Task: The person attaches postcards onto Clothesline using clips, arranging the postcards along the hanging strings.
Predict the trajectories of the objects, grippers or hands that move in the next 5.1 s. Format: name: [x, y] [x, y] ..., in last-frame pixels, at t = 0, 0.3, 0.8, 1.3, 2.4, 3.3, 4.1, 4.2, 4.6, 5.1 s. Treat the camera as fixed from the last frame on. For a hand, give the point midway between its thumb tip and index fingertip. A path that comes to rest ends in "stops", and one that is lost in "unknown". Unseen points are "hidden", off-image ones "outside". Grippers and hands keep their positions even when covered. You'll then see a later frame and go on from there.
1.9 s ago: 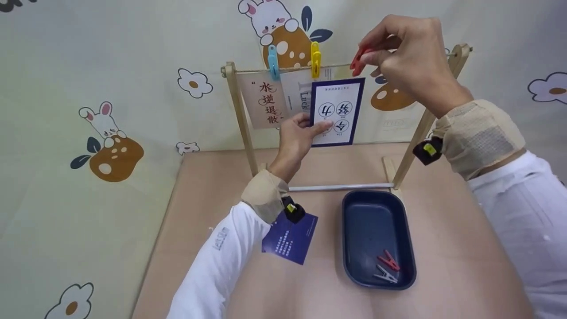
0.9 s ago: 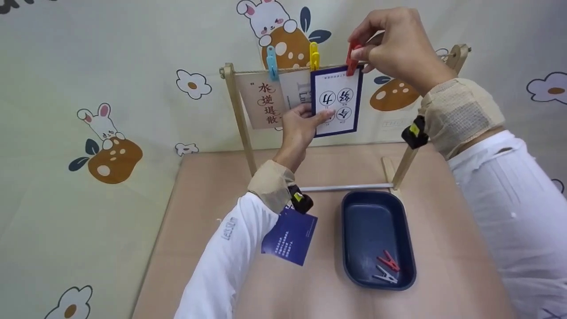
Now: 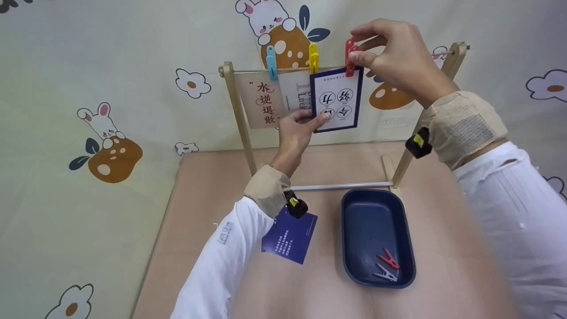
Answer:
red clothespin: [388, 259] [388, 259] [388, 259] [388, 259] [388, 259] hidden hidden hidden hidden [378, 245]
left hand: [320, 117] [315, 126] [315, 145] [327, 174] [344, 224] [347, 243] [344, 243] [344, 244] [345, 247] [340, 246]
right hand: [348, 46] [361, 45] [378, 92] [382, 146] [372, 224] [375, 251] [377, 261] [378, 260] [378, 257] [376, 248]

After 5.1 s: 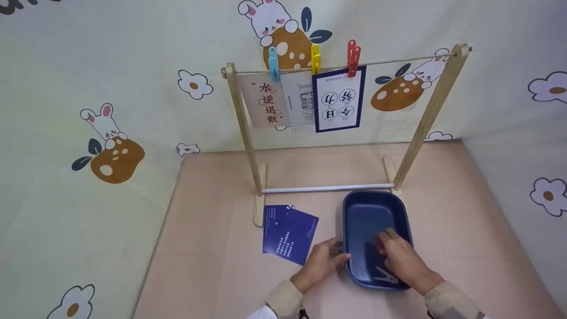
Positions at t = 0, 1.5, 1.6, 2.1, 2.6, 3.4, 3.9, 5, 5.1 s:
red clothespin: [380, 245] [361, 234] [361, 234] [360, 229] [366, 219] [387, 153] [401, 107] [403, 52] [401, 52]
navy postcard with small text: [292, 237] [293, 235] [294, 235] [307, 239] [319, 218] [349, 170] [366, 139] [376, 103] [378, 100]
left hand: [342, 247] [283, 244] [283, 245] [292, 250] [303, 234] [332, 187] [348, 158] [357, 126] [359, 124]
right hand: [378, 249] [352, 237] [352, 237] [354, 231] [359, 221] [384, 153] [400, 102] [403, 41] [401, 42]

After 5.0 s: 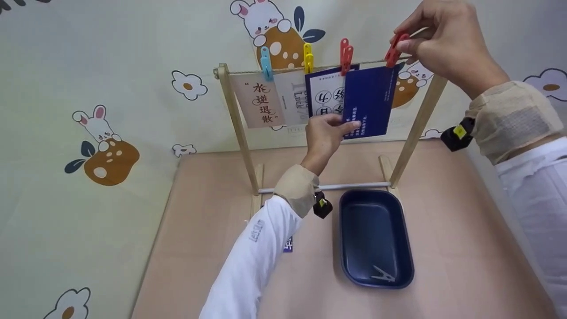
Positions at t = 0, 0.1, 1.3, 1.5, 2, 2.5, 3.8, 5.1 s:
left hand: [351, 125] [354, 123] [344, 123] [341, 126] [337, 143] [332, 178] [341, 232] [344, 254]
right hand: [395, 40] [393, 41] [394, 39] [399, 43] [394, 89] [380, 150] [360, 245] [366, 269]

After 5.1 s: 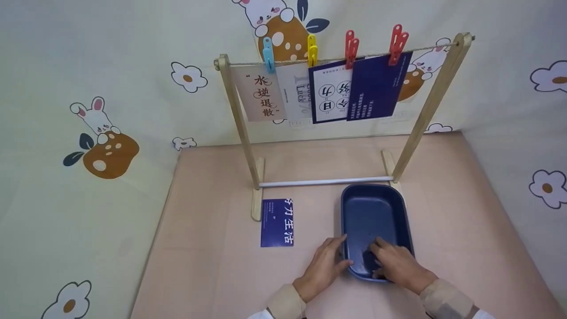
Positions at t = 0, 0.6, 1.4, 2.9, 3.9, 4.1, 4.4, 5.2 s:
navy postcard with large characters: [277, 222] [277, 222] [277, 222] [277, 223] [321, 193] [336, 181] [362, 159] [407, 105]
gray clothespin: hidden [377, 268] [367, 250] [356, 235] [376, 198] [382, 184] [395, 150] [440, 53]
left hand: [346, 250] [346, 250] [341, 250] [268, 233] [310, 210] [327, 197] [351, 177] [390, 128]
right hand: [367, 264] [372, 262] [368, 252] [347, 232] [373, 195] [380, 180] [397, 146] [450, 36]

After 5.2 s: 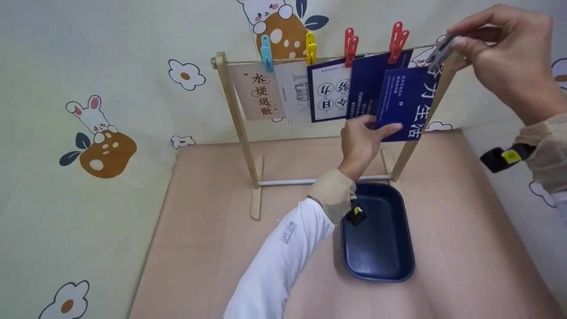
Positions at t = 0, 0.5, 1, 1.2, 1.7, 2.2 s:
navy postcard with large characters: [407, 105] [413, 87] [413, 85] stops
gray clothespin: [441, 50] [450, 27] [440, 40] stops
left hand: [390, 127] [396, 111] [396, 110] [395, 108] [383, 112] [366, 117]
right hand: [451, 34] [463, 7] [447, 21] [446, 22] [443, 25] [456, 30]

